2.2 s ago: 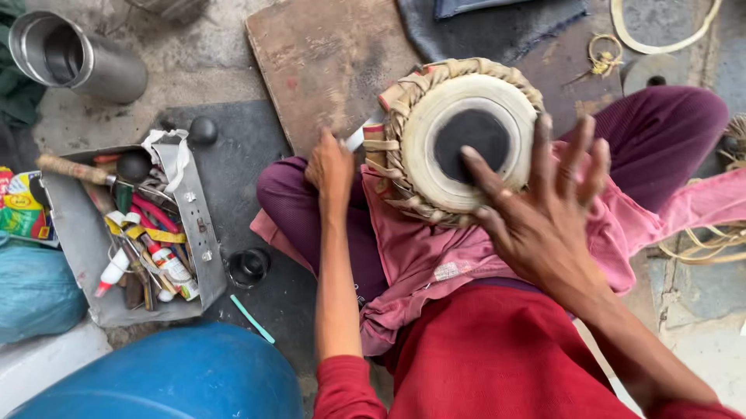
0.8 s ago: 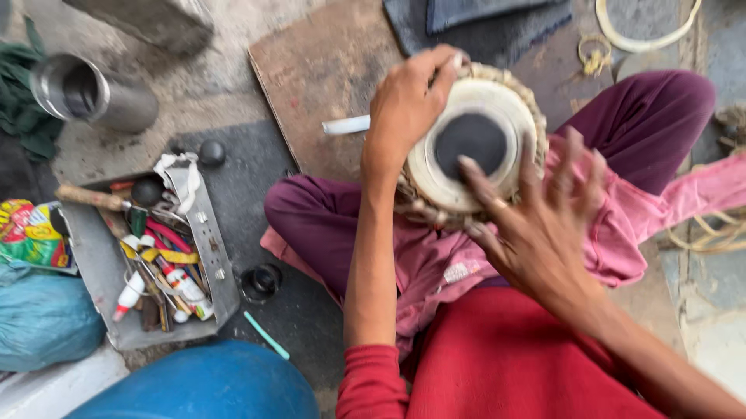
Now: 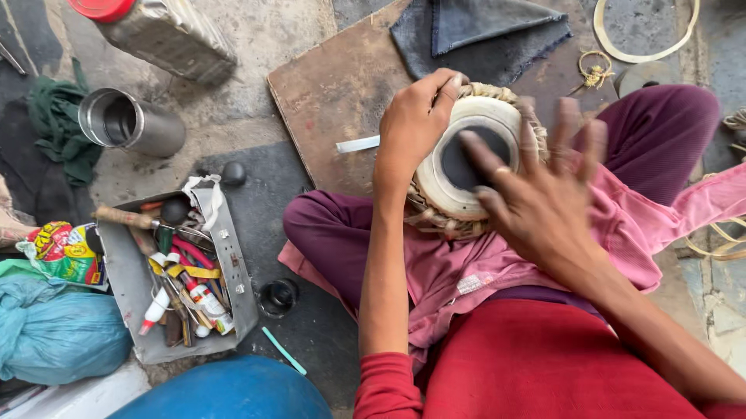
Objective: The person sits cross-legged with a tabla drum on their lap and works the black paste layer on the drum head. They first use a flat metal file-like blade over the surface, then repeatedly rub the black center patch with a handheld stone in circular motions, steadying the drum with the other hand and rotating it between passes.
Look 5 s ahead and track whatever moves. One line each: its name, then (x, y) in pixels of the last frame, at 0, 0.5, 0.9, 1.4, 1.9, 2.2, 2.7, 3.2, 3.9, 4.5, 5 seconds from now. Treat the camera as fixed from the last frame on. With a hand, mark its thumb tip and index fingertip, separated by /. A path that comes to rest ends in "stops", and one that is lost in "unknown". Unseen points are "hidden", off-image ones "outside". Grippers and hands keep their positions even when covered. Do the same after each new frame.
tabla drum: (473, 159) (475, 160) (474, 159) (477, 158) (471, 158) (468, 157) (466, 158) (405, 171) (398, 160) (413, 149) (461, 166)
left hand: (457, 77)/(461, 76) (454, 79)/(458, 76) (454, 77)/(460, 78) (453, 76)/(459, 77) (449, 76)/(455, 80) (447, 74)/(453, 76) (485, 125)/(469, 67) (500, 176)/(500, 101) (519, 206)/(535, 139) (504, 182)/(514, 118) (498, 88)/(485, 23)
right hand: (479, 201)/(474, 153) (471, 214)/(468, 166) (480, 216)/(470, 168) (471, 219)/(470, 163) (477, 196)/(476, 150) (474, 198)/(467, 151) (544, 132)/(520, 71) (471, 103)/(447, 85) (475, 93)/(448, 81) (491, 98)/(473, 86) (545, 167)/(542, 154)

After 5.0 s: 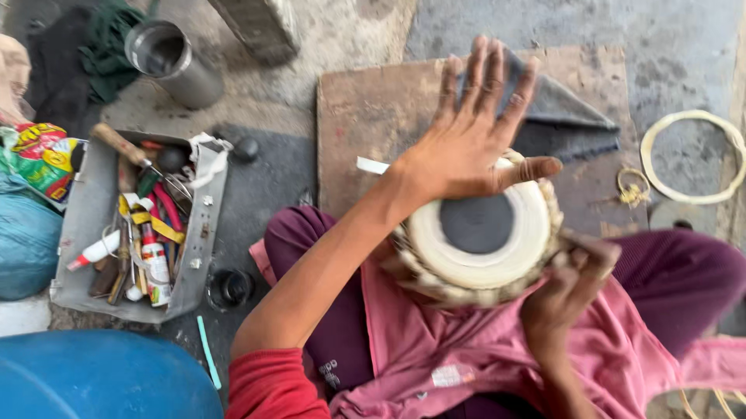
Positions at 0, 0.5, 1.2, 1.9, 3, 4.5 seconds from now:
tabla drum: (476, 228) (499, 233) (512, 238) (505, 241) (516, 228) (516, 228)
smooth black polishing stone: hidden hidden hidden hidden (502, 299) (566, 343)
left hand: (544, 160)/(553, 95) outside/(668, 384) (392, 343)/(395, 317) (348, 321)/(341, 304) (465, 295)/(499, 251) (521, 316)/(522, 299)
right hand: (561, 262)/(561, 248) (551, 314)/(564, 306) (570, 316)/(585, 314) (560, 325)/(576, 321) (536, 357)/(582, 310) (730, 310)/(671, 324)

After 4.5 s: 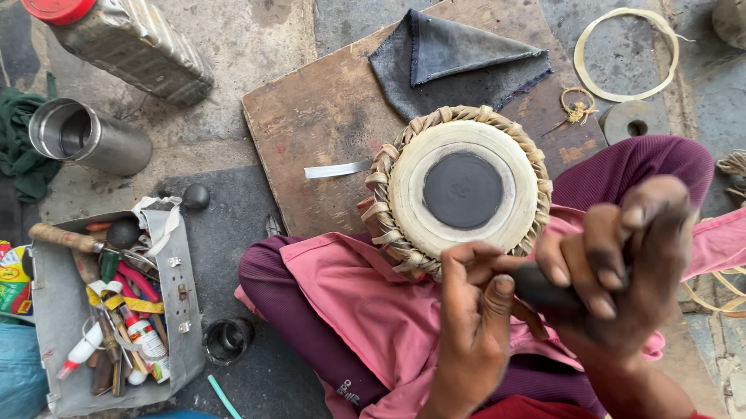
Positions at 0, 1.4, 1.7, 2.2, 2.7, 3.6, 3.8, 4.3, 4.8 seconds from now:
tabla drum: (459, 193) (459, 193) (459, 193) (460, 194) (483, 177) (510, 161) (513, 150) (509, 156) (518, 156)
smooth black polishing stone: (548, 287) (650, 209) (622, 207) (544, 162) (554, 166) (544, 198) (541, 205) hidden hidden
left hand: (496, 277)/(496, 258) (514, 373)/(541, 363) (394, 183)/(367, 133) (423, 214)/(401, 168) (461, 217)/(451, 171) (486, 185)/(481, 142) (485, 188)/(483, 146) (477, 189)/(474, 146) (496, 179)/(495, 141)
right hand: (686, 203)/(637, 235) (619, 192)/(631, 197) (653, 169)/(618, 179) (533, 144)/(513, 144) (559, 123)/(545, 113) (585, 74)/(571, 64) (557, 127)/(548, 108) (593, 94)/(600, 52) (560, 56)/(562, 30)

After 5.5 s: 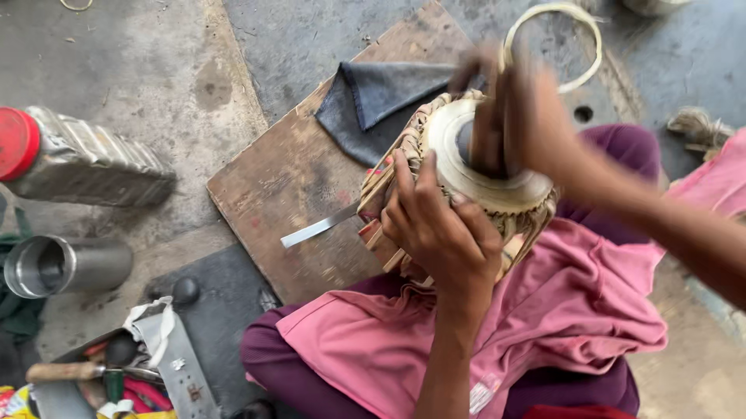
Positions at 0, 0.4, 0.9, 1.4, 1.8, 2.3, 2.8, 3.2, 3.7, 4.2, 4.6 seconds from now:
tabla drum: (464, 180) (462, 191) (460, 184) (469, 187) (459, 191) (463, 187) (450, 212) (439, 229) (443, 213) (443, 224) (437, 245)
left hand: (459, 203)/(425, 161) (466, 197)/(413, 164) (471, 197)/(425, 172) (459, 200)/(403, 191) (464, 213)/(412, 188) (440, 247)/(393, 224) (416, 294)/(374, 274) (408, 290)/(376, 278) (410, 286)/(383, 263) (429, 289)/(406, 268) (403, 316)/(387, 286)
right hand: (483, 79)/(473, 62) (476, 89)/(462, 85) (463, 90)/(446, 95) (455, 85)/(430, 100) (447, 97)/(420, 104) (441, 168)/(420, 159) (443, 267)/(424, 244) (440, 191)/(435, 173) (454, 343)/(446, 299) (443, 243)/(450, 208) (429, 225)/(448, 190)

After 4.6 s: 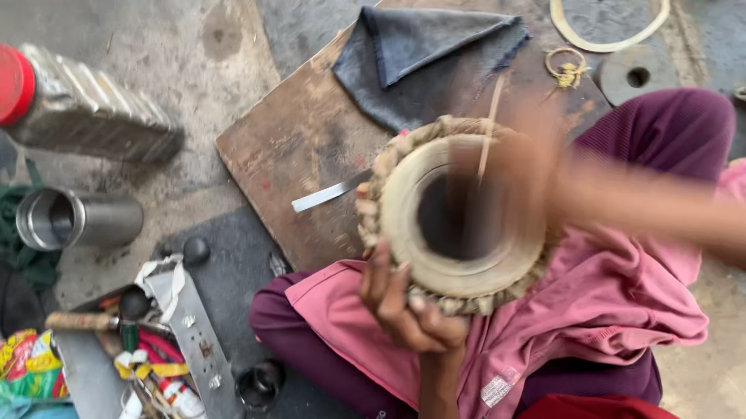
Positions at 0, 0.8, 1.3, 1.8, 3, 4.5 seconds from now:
tabla drum: (459, 216) (445, 225) (441, 227) (393, 240) (381, 245) (437, 209)
smooth black polishing stone: hidden (443, 307) (408, 263) (366, 266) hidden hidden
left hand: (417, 289)/(402, 257) (490, 295)/(406, 284) (405, 239)/(393, 243) (358, 214)/(347, 216) (288, 186)/(263, 174) (336, 144)/(302, 112)
right hand: (455, 194)/(477, 156) (612, 218)/(502, 199) (552, 127)/(495, 125) (418, 165)/(405, 161) (398, 153)/(397, 154) (503, 117)/(498, 130)

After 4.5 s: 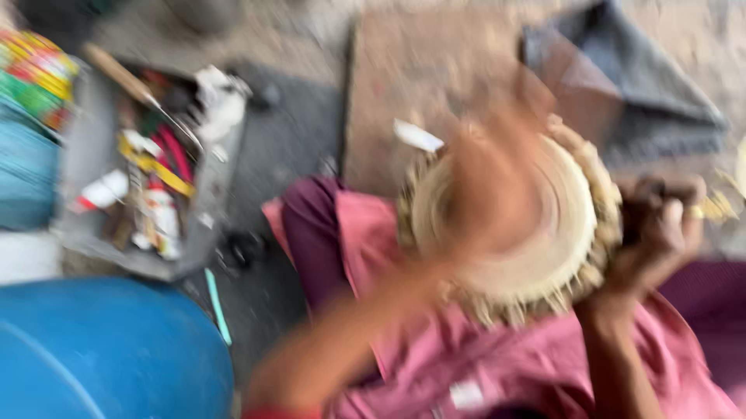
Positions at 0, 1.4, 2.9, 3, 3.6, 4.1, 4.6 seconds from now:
tabla drum: (508, 221) (544, 223) (502, 205) (483, 186) (510, 211) (511, 213) (521, 217)
left hand: (506, 100)/(513, 44) (505, 193)/(519, 174) (538, 73)/(537, 13) (615, 150)/(650, 101) (561, 77)/(564, 41) (536, 70)/(538, 48) (525, 91)/(526, 86)
right hand: (669, 196)/(641, 202) (689, 228)/(659, 221) (627, 209)/(619, 211) (634, 210)/(622, 211) (644, 218)/(627, 218) (647, 235)/(628, 229) (662, 253)/(636, 243)

